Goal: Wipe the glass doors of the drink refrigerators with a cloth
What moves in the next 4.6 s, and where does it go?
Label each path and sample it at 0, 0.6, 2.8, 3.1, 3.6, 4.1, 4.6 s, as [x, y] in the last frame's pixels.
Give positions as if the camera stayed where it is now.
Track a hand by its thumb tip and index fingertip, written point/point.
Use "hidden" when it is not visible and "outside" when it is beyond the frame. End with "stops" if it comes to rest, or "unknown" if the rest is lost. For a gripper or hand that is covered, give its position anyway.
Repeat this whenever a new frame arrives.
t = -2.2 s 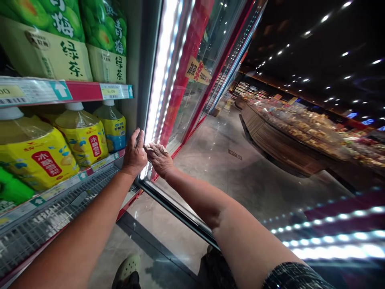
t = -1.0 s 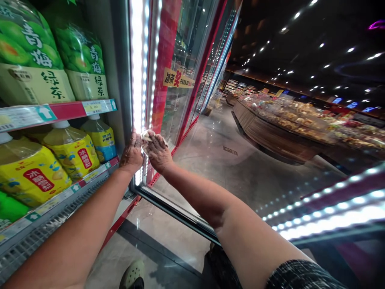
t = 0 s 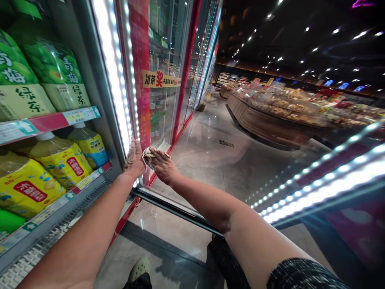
beige cleaning cloth: [152, 157] [164, 154] [225, 180] [229, 190] [248, 191] [271, 195] [301, 198]
left hand: [145, 158]/[138, 139] [145, 165]/[141, 143] [173, 181]/[173, 159] [176, 183]/[176, 161] [185, 188]/[183, 165] [188, 189]/[185, 166] [193, 190]/[186, 166]
right hand: [153, 163]/[145, 157] [166, 166]/[158, 159] [227, 190]/[218, 178] [234, 196]/[222, 186] [247, 198]/[239, 184] [255, 200]/[274, 191] [292, 210]/[296, 195]

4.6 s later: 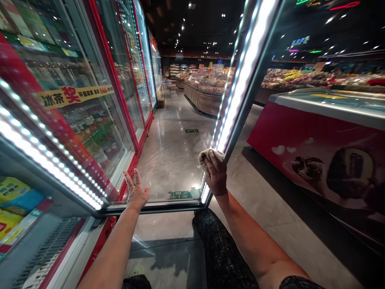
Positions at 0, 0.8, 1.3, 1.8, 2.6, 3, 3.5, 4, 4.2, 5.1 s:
beige cleaning cloth: [210, 158] [221, 152] [219, 143] [208, 148] [189, 159] [179, 159] [168, 158] [156, 159] [156, 150] [127, 153]
left hand: [148, 186]/[134, 169] [148, 186]/[135, 169] [148, 186]/[137, 170] [148, 184]/[138, 167] [145, 182]/[136, 164] [143, 182]/[135, 164] [144, 184]/[136, 165] [140, 183]/[133, 165] [137, 181]/[129, 163] [133, 183]/[120, 166]
right hand: [210, 168]/[204, 157] [216, 160]/[214, 147] [216, 152]/[212, 140] [206, 157]/[203, 144] [192, 164]/[183, 154] [184, 164]/[174, 156] [173, 164]/[161, 157] [162, 165]/[148, 159] [160, 161]/[147, 152] [133, 162]/[117, 156]

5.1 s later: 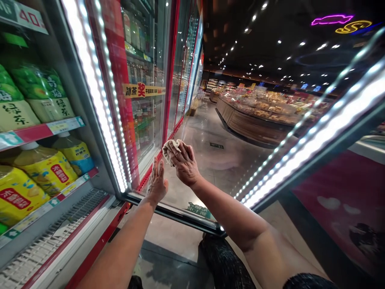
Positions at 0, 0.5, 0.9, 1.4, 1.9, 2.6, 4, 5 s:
beige cleaning cloth: [174, 151] [162, 156] [153, 152] [141, 152] [134, 145] [122, 136] [113, 123] [138, 143]
left hand: [164, 180]/[161, 160] [161, 178]/[158, 160] [153, 173]/[151, 157] [148, 175]/[146, 159] [139, 172]/[137, 156] [120, 162]/[115, 147] [109, 144]/[99, 125] [107, 141]/[104, 125]
right hand: [175, 161]/[165, 151] [164, 162]/[154, 153] [154, 159]/[143, 150] [142, 158]/[133, 151] [132, 152]/[124, 145] [121, 146]/[114, 140] [113, 132]/[103, 125] [138, 150]/[128, 143]

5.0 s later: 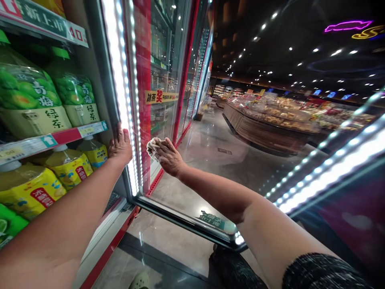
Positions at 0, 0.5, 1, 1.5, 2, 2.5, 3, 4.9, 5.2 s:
beige cleaning cloth: [156, 148] [165, 143] [180, 151] [192, 160] [206, 167] [217, 174] [245, 183] [285, 210] [282, 213]
left hand: [127, 145]/[124, 130] [128, 148]/[123, 129] [141, 153]/[132, 131] [155, 162]/[152, 138] [166, 166]/[168, 143] [177, 173]/[181, 152] [186, 181]/[192, 161] unknown
right hand: [156, 155]/[147, 148] [166, 154]/[157, 145] [182, 161]/[172, 152] [194, 167]/[184, 158] [211, 176]/[200, 167] [223, 184]/[212, 174] [245, 194]/[237, 181] [267, 216]/[279, 203] [270, 218]/[279, 203]

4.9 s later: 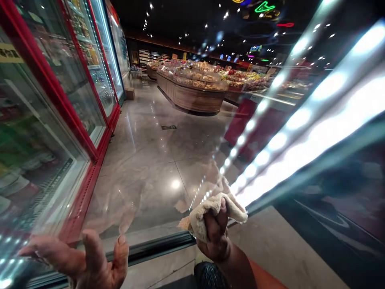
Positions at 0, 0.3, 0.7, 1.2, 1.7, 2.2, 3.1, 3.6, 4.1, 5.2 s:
beige cleaning cloth: [215, 210] [213, 219] [248, 216] [311, 185] [309, 216] [333, 281] [245, 250] [191, 249] [144, 254] [71, 286]
right hand: [200, 225]/[205, 213] [204, 225]/[205, 216] [240, 231]/[235, 222] [275, 208]/[292, 179] [273, 231]/[296, 208] unknown

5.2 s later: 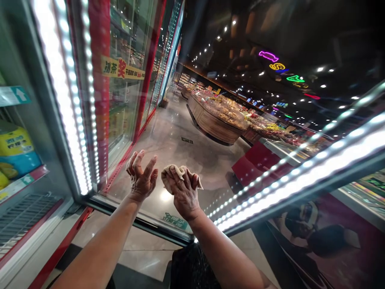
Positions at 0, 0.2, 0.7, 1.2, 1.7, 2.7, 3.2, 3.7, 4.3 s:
beige cleaning cloth: [179, 178] [179, 167] [159, 163] [148, 161] [138, 160] [119, 146] [113, 139] [109, 139] [102, 132]
left hand: [155, 169]/[156, 157] [147, 169]/[148, 156] [140, 165]/[141, 152] [131, 163]/[130, 149] [123, 161]/[117, 147] [98, 151]/[97, 134] [102, 151]/[92, 137] [115, 143]/[102, 129] [105, 135]/[100, 121]
right hand: [178, 186]/[165, 173] [173, 179]/[163, 165] [157, 173]/[146, 160] [146, 170]/[134, 157] [136, 168]/[123, 156] [114, 155]/[102, 143] [101, 151]/[91, 136] [129, 170]/[110, 157] [217, 192]/[234, 182]

